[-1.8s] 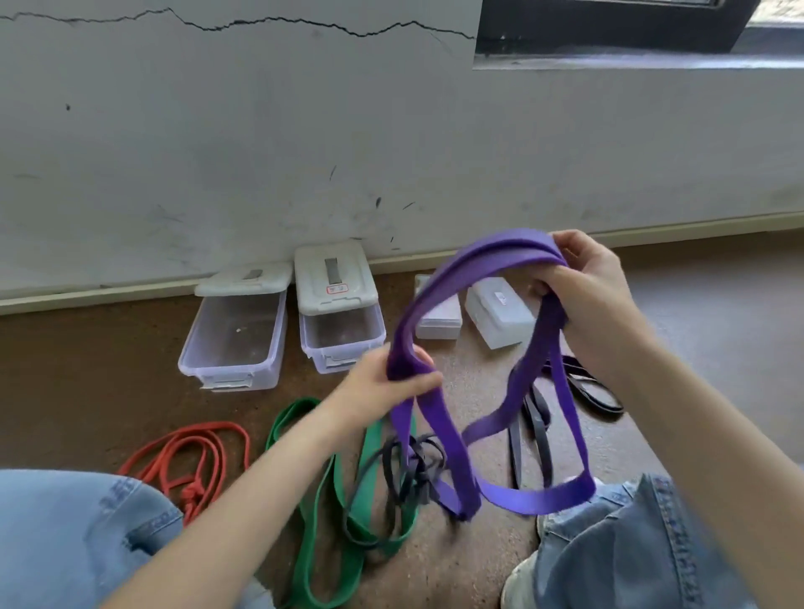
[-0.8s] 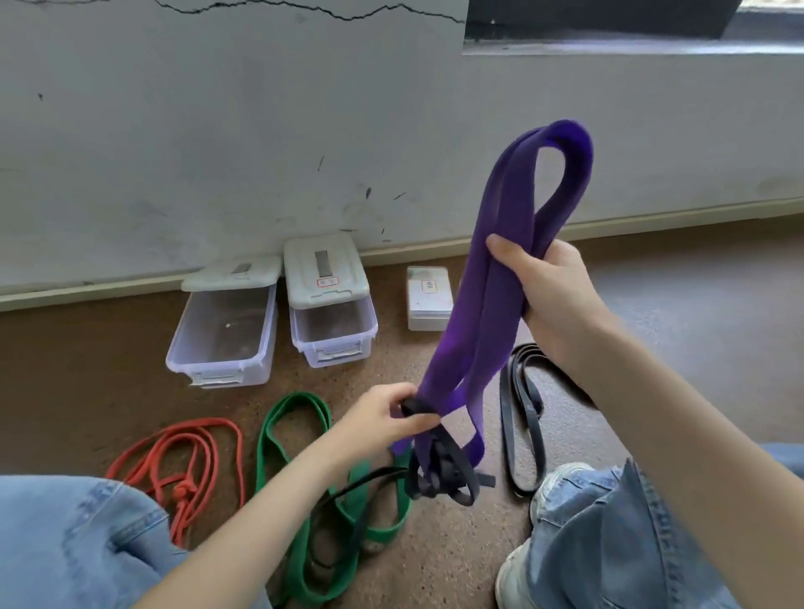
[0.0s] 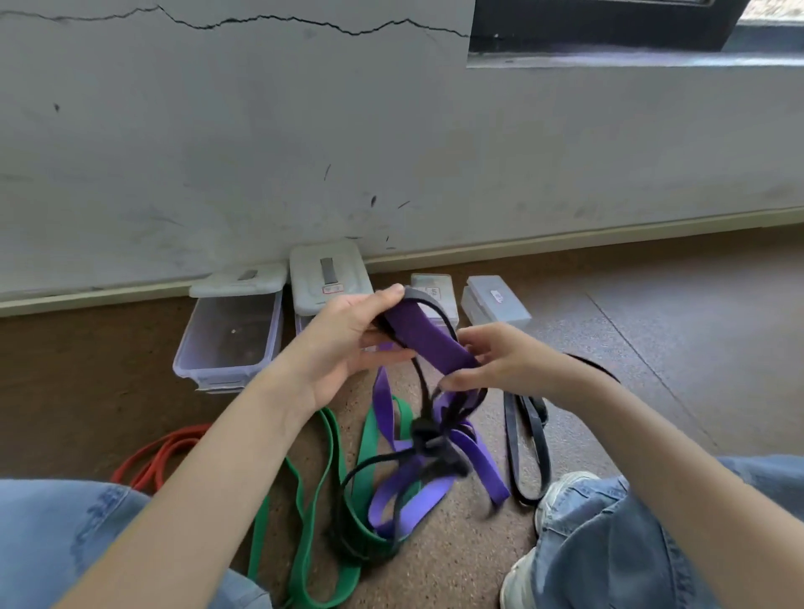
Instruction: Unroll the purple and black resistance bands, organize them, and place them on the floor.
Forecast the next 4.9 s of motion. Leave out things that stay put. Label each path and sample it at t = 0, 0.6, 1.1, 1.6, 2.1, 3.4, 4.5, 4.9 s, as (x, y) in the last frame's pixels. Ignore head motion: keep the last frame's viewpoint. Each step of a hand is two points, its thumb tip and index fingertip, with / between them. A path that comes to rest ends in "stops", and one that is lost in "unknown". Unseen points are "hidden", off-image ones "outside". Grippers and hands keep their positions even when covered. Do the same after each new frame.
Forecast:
purple resistance band: (433, 352) (459, 408) (423, 456) stops
knotted black resistance band: (427, 433) (424, 419) (397, 339) (450, 361) (404, 317) (429, 341) (423, 315) (454, 338)
left hand: (405, 287)/(423, 302) (378, 284)/(367, 310) (373, 222)/(368, 247) (434, 348)/(467, 404) (435, 321)/(423, 320) (418, 370)/(408, 378) (418, 316)/(415, 325) (364, 415)/(359, 423)
right hand: (440, 383)/(433, 365) (462, 347)/(462, 340) (395, 413)/(377, 371) (468, 276)/(469, 286) (433, 371)/(423, 275) (466, 288)/(463, 295) (436, 356)/(435, 286) (523, 229)/(518, 255)

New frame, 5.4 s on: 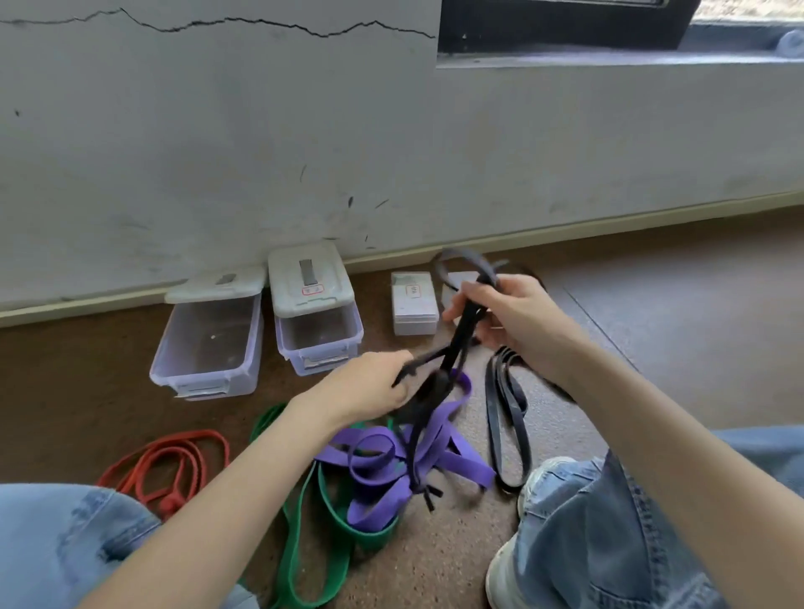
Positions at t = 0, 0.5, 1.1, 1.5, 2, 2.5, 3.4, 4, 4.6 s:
purple resistance band: (396, 458) (396, 458) (396, 458) (396, 458) (409, 420) (414, 362) (457, 382) (432, 415) (423, 420)
knotted black resistance band: (452, 352) (512, 331) (532, 359) (514, 384) stops
green resistance band: (320, 515) (320, 515) (320, 515) (320, 515) (320, 515) (320, 515) (320, 515) (320, 515) (349, 395)
left hand: (409, 383)/(412, 372) (530, 430)/(535, 429) (529, 377)/(510, 384) (470, 401)/(470, 392) (348, 472)/(351, 424) (406, 419)/(388, 383) (436, 457)/(443, 431) (402, 443)/(394, 410) (357, 463)/(377, 423)
right hand: (460, 283)/(452, 306) (546, 212)/(535, 232) (544, 357)/(545, 356) (535, 375)/(536, 372) (417, 421)/(456, 410) (402, 361)/(406, 336) (454, 373)/(463, 350) (412, 447)/(434, 399) (415, 446)/(422, 394)

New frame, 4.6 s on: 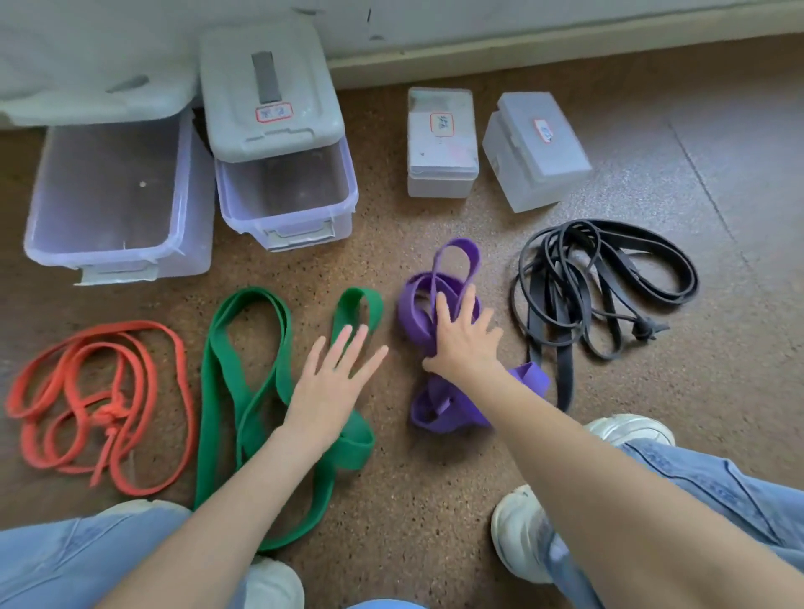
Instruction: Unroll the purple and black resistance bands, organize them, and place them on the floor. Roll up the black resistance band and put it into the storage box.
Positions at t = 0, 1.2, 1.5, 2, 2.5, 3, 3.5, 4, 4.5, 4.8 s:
purple resistance band: (440, 345) (466, 366) (466, 366) (460, 369) (450, 395) (476, 405) (455, 424) stops
knotted black resistance band: (565, 286) (565, 286) (565, 286) (565, 286) (565, 286) (568, 290) (659, 266) (437, 210) outside (402, 58)
green resistance band: (276, 408) (280, 397) (286, 400) (285, 387) stops
left hand: (345, 382)/(373, 333) (280, 371)/(264, 345) (264, 383)/(224, 359) (421, 368)/(395, 328) (398, 356)/(386, 325) (456, 329)/(455, 289) (698, 265)/(616, 120) (501, 191)/(467, 251) unknown
right hand: (424, 363)/(441, 293) (328, 394)/(312, 333) (340, 385)/(340, 331) (477, 350)/(490, 349) (480, 363)/(497, 377) (580, 332)/(577, 320) (703, 142)/(696, 150) unknown

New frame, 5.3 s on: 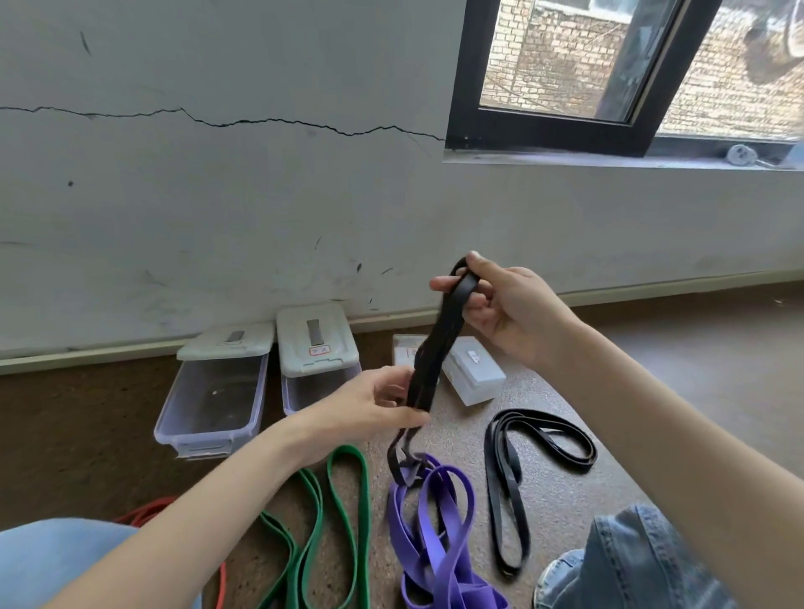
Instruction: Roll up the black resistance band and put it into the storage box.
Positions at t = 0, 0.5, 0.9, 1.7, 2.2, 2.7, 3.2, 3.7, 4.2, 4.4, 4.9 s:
knotted black resistance band: (433, 352) (393, 406) (385, 370) (386, 427) (390, 374) (405, 389) (394, 389) (396, 373) (372, 338) (384, 365) (386, 345)
left hand: (431, 412)/(443, 384) (409, 403)/(416, 401) (345, 453)/(340, 446) (373, 441)/(367, 443) (365, 357)/(367, 366) (404, 393)/(396, 401) (393, 423)/(387, 410) (389, 349)/(369, 379) (340, 314)/(328, 349) (350, 333)/(361, 389) (365, 334)/(367, 356)
right hand: (466, 256)/(461, 276) (406, 430)/(393, 404) (433, 328)/(425, 331) (411, 426)/(410, 419) (406, 405)/(412, 405) (401, 393)/(412, 401) (386, 400)/(390, 406) (406, 415)/(402, 401) (400, 414)/(405, 425) (414, 380)/(419, 392) (413, 405)/(420, 412)

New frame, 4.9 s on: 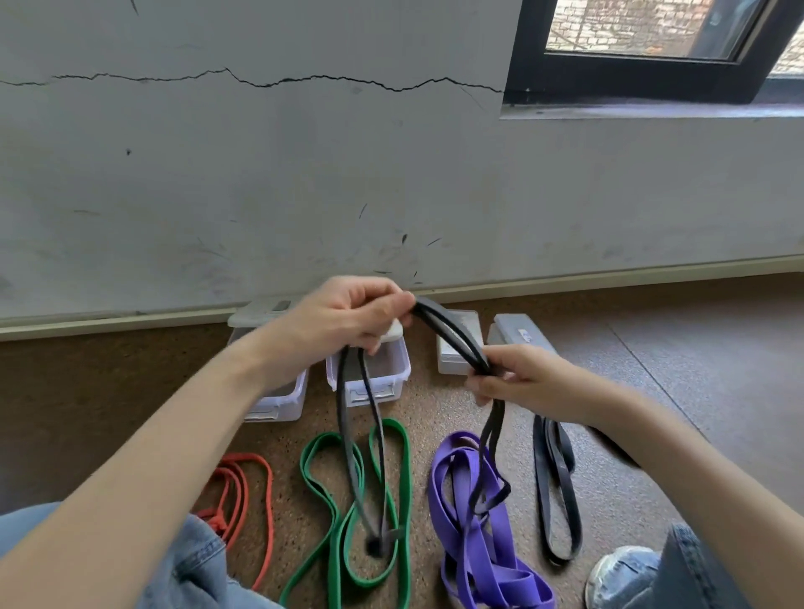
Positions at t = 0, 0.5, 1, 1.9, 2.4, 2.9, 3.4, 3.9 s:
knotted black resistance band: (433, 316) (423, 321) (398, 326) (412, 437) (435, 351) (456, 381) (457, 346) (468, 361)
left hand: (413, 301)/(414, 326) (415, 321)/(400, 343) (404, 307)/(399, 349) (468, 380)/(458, 412) (443, 338)/(443, 374) (452, 339)/(446, 326) (429, 339)/(421, 338) (449, 377)/(457, 356)
right hand: (463, 383)/(471, 392) (460, 401)/(474, 415) (462, 401)/(483, 415) (447, 400)/(458, 403) (509, 317)/(501, 300) (436, 392)/(438, 368) (446, 349)/(455, 328) (446, 361)/(451, 330)

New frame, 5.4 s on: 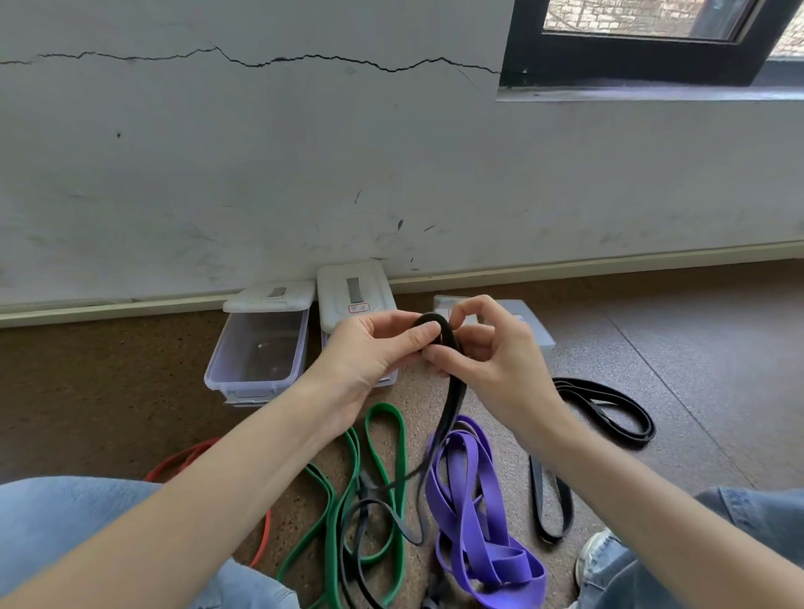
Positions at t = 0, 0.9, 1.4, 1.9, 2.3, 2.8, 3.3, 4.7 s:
knotted black resistance band: (442, 342) (448, 352) (427, 308) (426, 323) (430, 355) (429, 319) (412, 310) (416, 333)
left hand: (439, 332)/(443, 322) (440, 371)/(441, 353) (428, 320)/(427, 308) (425, 323)/(433, 308) (431, 363)/(437, 352) (435, 336)/(430, 319) (411, 313)/(424, 303) (432, 339)/(428, 316)
right hand: (426, 349)/(448, 329) (435, 351)/(410, 335) (439, 322)/(451, 298) (445, 322)/(453, 307) (439, 352)/(445, 331) (442, 335)/(453, 315) (452, 322)/(463, 305) (446, 320)/(437, 298)

